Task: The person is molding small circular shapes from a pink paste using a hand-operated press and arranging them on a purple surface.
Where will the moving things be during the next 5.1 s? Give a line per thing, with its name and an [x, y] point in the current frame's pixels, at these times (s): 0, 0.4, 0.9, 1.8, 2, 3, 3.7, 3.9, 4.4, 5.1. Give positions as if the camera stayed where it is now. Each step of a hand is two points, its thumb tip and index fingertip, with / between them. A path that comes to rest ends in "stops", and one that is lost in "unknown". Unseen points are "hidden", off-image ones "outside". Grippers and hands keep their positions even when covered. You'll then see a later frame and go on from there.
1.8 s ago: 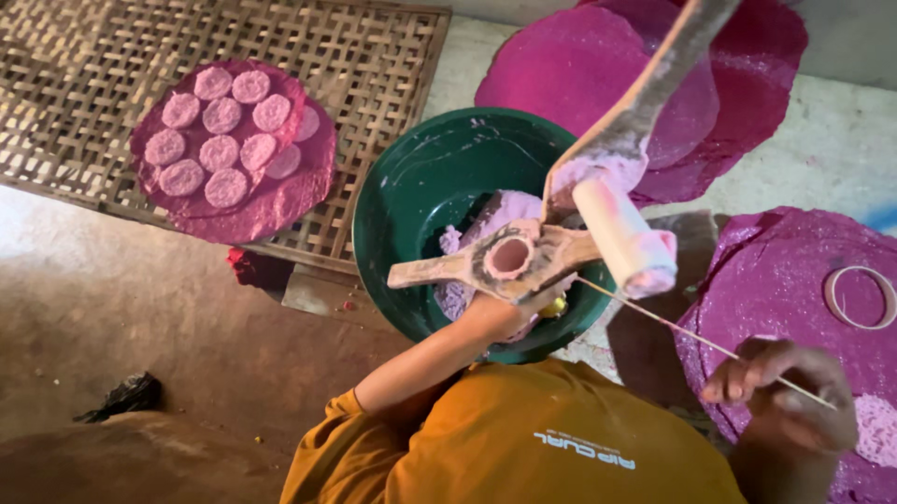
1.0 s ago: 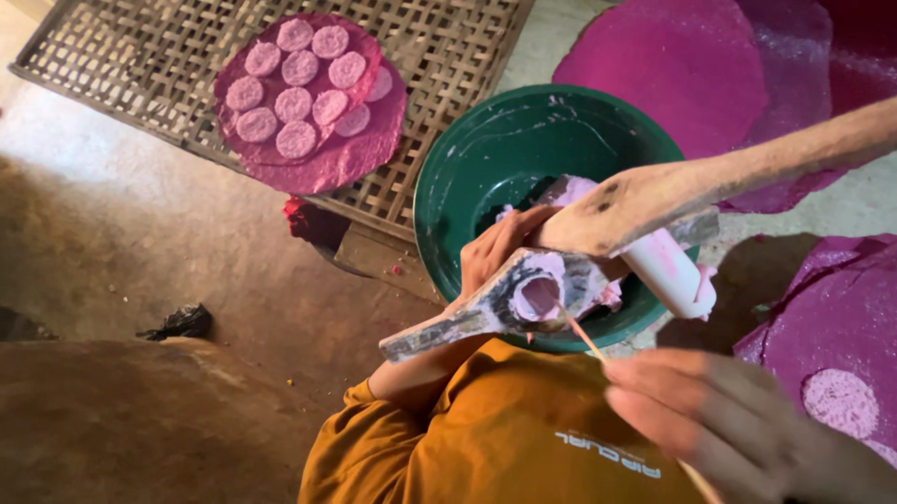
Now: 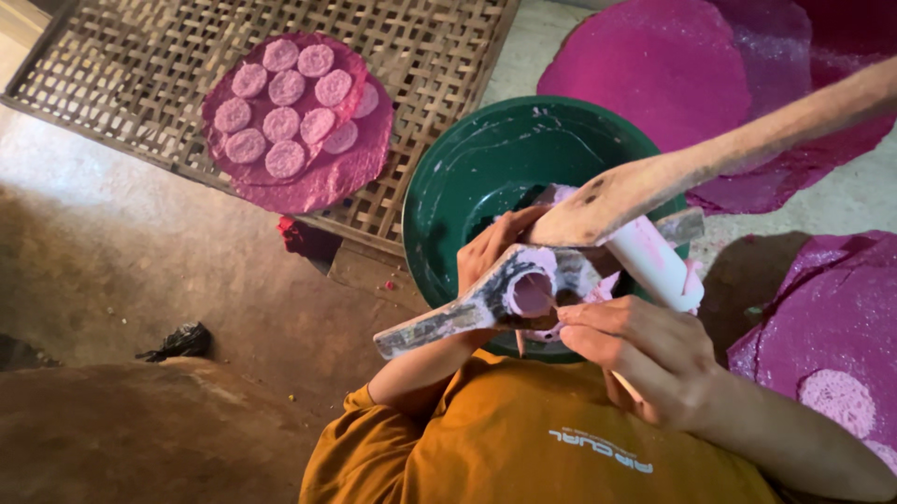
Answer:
thin wooden skewer: [586, 350] [581, 349] [566, 348] [590, 372] [576, 359] [561, 351] [577, 363] [575, 361] [576, 359] [586, 363]
left hand: [561, 276]/[541, 213] [562, 276]/[542, 207] [558, 260]/[545, 208] [538, 244]/[529, 204] [537, 241]/[528, 205] [538, 246]/[529, 200] [537, 243]/[527, 194] [538, 246]/[528, 195] [526, 237]/[531, 202] [539, 226]/[534, 188]
right hand: [596, 329]/[576, 324] [587, 345]/[568, 326] [578, 363]/[561, 334] [591, 373]/[583, 360] [570, 350]/[566, 343] [555, 354]/[545, 334] [565, 355]/[566, 340] [564, 353]/[563, 336] [564, 351]/[563, 337] [582, 362]/[576, 351]

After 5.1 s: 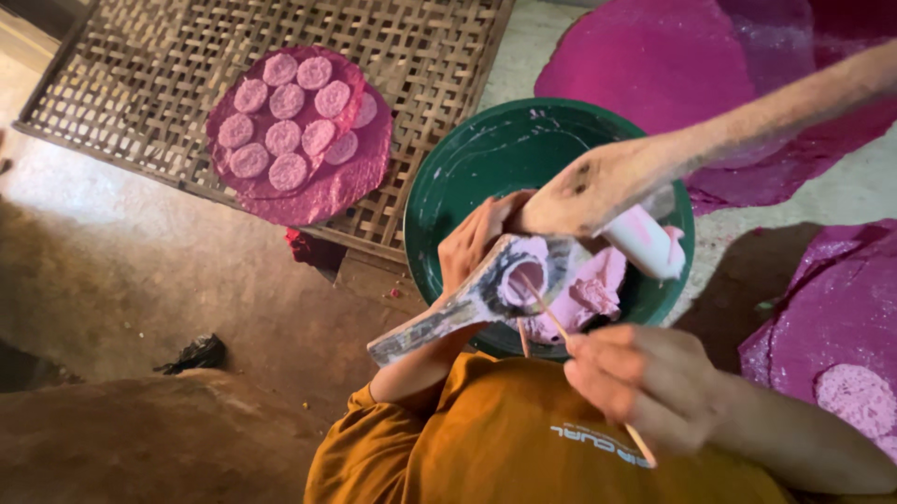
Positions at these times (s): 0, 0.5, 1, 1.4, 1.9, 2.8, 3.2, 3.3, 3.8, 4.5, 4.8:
wooden hand press with brass nozzle: [554, 245] [557, 255] [555, 250] [559, 253] [565, 255] [423, 175] [421, 192] [418, 194] [403, 197] [284, 241] [331, 236]
thin wooden skewer: [586, 367] [581, 356] [574, 354] [580, 357] [588, 356] [642, 258] [614, 278] [621, 279] [653, 260] [672, 164] [672, 164]
narrow wooden spatula: [523, 333] [523, 333] [523, 333] [523, 333] [523, 333] [523, 333] [523, 333] [523, 333] [523, 333] [509, 276] [535, 284]
left hand: [533, 230]/[526, 192] [541, 251]/[532, 199] [531, 236]/[528, 194] [545, 246]/[533, 198] [557, 274]/[538, 227] [443, 227]/[469, 191] [448, 242]/[476, 208] [448, 244]/[475, 210] [424, 247]/[448, 212] [337, 251]/[325, 248] [383, 247]/[379, 243]
right hand: [582, 366]/[574, 356] [566, 349]/[563, 336] [562, 354]/[559, 341] [571, 353]/[562, 338] [572, 345]/[565, 332] [736, 241]/[730, 254] [680, 240]/[679, 253] [686, 242]/[687, 258] [726, 225]/[722, 230] [503, 261]/[519, 239] [521, 275]/[521, 264]

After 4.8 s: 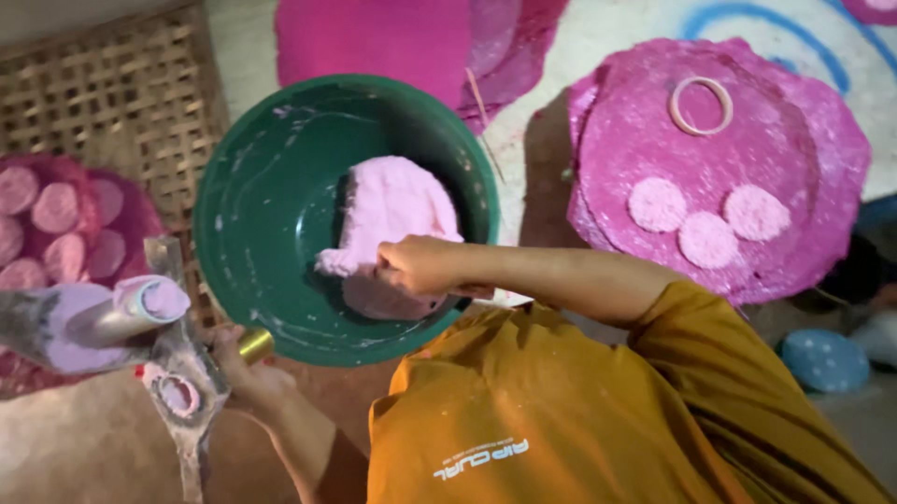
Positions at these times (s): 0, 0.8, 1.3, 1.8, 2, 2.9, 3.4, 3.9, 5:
wooden hand press with brass nozzle: [161, 357] [216, 289] [242, 267] [331, 248] [300, 246] [323, 238] [279, 236] [215, 242] [413, 216]
narrow wooden spatula: [413, 273] [424, 215] [461, 223] [438, 194] [466, 177] [439, 215] [452, 175] [384, 218] hidden
left hand: [234, 331]/[227, 330] [255, 281]/[208, 283] [281, 262]/[234, 260] [364, 260]/[327, 226] [337, 269]/[300, 239] [339, 249]/[297, 216] [315, 249]/[259, 217] [254, 248]/[203, 244] [415, 282]/[415, 240]
right hand: [392, 276]/[388, 264] [393, 255]/[381, 249] [477, 222]/[452, 220] [389, 253]/[380, 244] [435, 221]/[404, 215] [369, 258]/[358, 245] [371, 233]/[348, 214] [369, 248]/[300, 221] [394, 211]/[334, 176]

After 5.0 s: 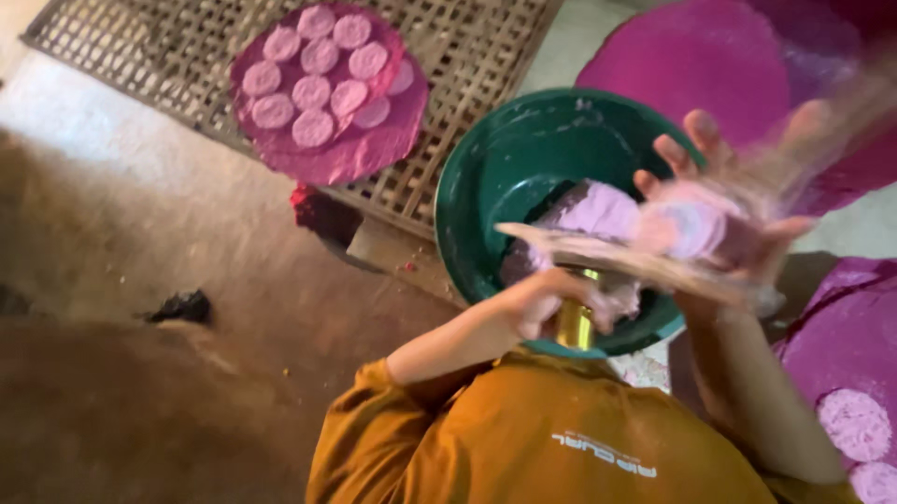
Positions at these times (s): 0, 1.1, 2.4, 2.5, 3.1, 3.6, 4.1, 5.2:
wooden hand press with brass nozzle: [652, 249] outside outside outside outside [880, 329] [889, 338] outside
pink ring mold: hidden [835, 347] [835, 347] [835, 347] [835, 347] [835, 347] [835, 347] [871, 339]
left hand: [595, 297]/[616, 268] [891, 480]/outside [890, 243]/outside [874, 223]/outside [815, 212]/[845, 228] [838, 185]/[855, 205] [858, 199]/[876, 217] [821, 365]/outside
right hand: [641, 234]/[645, 175] outside outside/[893, 470] outside outside outside/[884, 436] outside/[896, 437] outside

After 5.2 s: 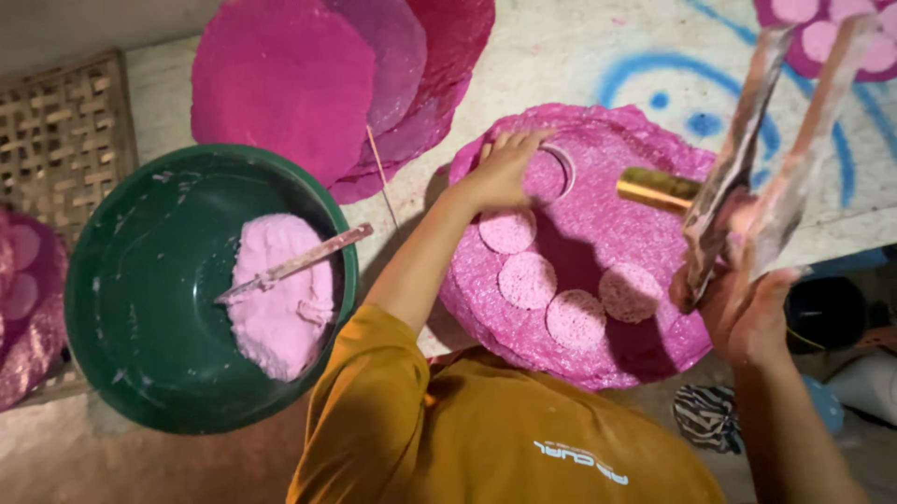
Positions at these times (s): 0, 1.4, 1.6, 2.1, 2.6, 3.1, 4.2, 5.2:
wooden hand press with brass nozzle: [736, 203] [551, 137] [547, 149] [572, 143] [595, 130] [704, 141] [798, 215] [796, 218]
left hand: [536, 215]/[553, 131] [471, 52]/[481, 71] [472, 70]/[479, 89] [499, 59]/[504, 79] [515, 117]/[540, 147] [531, 169]/[545, 133] [549, 185]/[572, 163] [541, 179]/[565, 153]
right hand: [805, 281]/[704, 228] [589, 147]/[596, 155] [585, 157]/[602, 187] [607, 145]/[619, 165] [643, 149]/[638, 186] [733, 195]/[675, 211] [803, 277]/[740, 249] [799, 281]/[738, 248]

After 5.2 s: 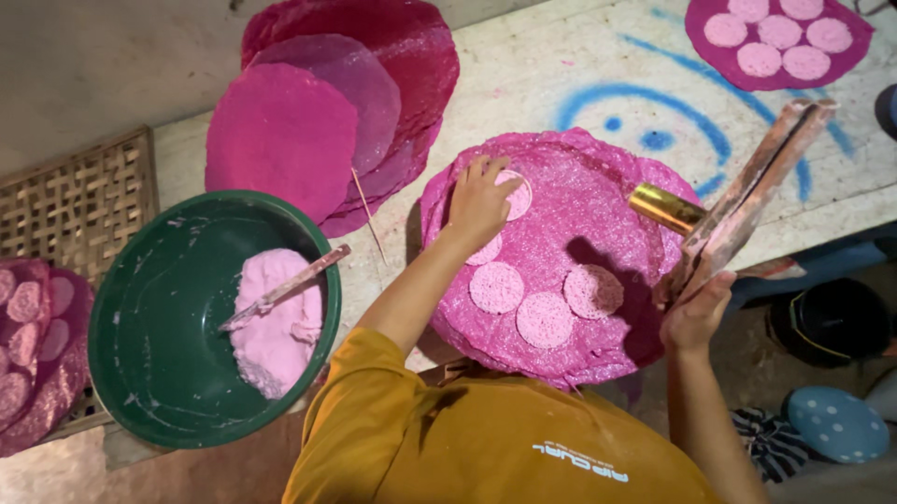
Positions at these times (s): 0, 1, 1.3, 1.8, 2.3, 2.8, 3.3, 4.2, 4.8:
wooden hand press with brass nozzle: [729, 217] [728, 228] [745, 239] [578, 250] [416, 408] [264, 502] [261, 357] [260, 338] [274, 331]
pink ring mold: [506, 195] [508, 187] [544, 234] [504, 224] stops
left hand: [502, 202]/[521, 178] [522, 220]/[502, 156] [565, 272]/[553, 193] [584, 337]/[588, 278] [466, 398]/[468, 411] [271, 474]/[303, 430] [234, 404]/[266, 363] [257, 402]/[267, 365] [266, 393]/[275, 359]
right hand: [738, 275]/[686, 251] [738, 285]/[686, 265] [753, 294]/[681, 296] [618, 285]/[594, 342] [468, 418]/[477, 364] [281, 480]/[317, 452] [343, 261]/[339, 267] [245, 354]/[211, 389] [259, 313]/[216, 358]

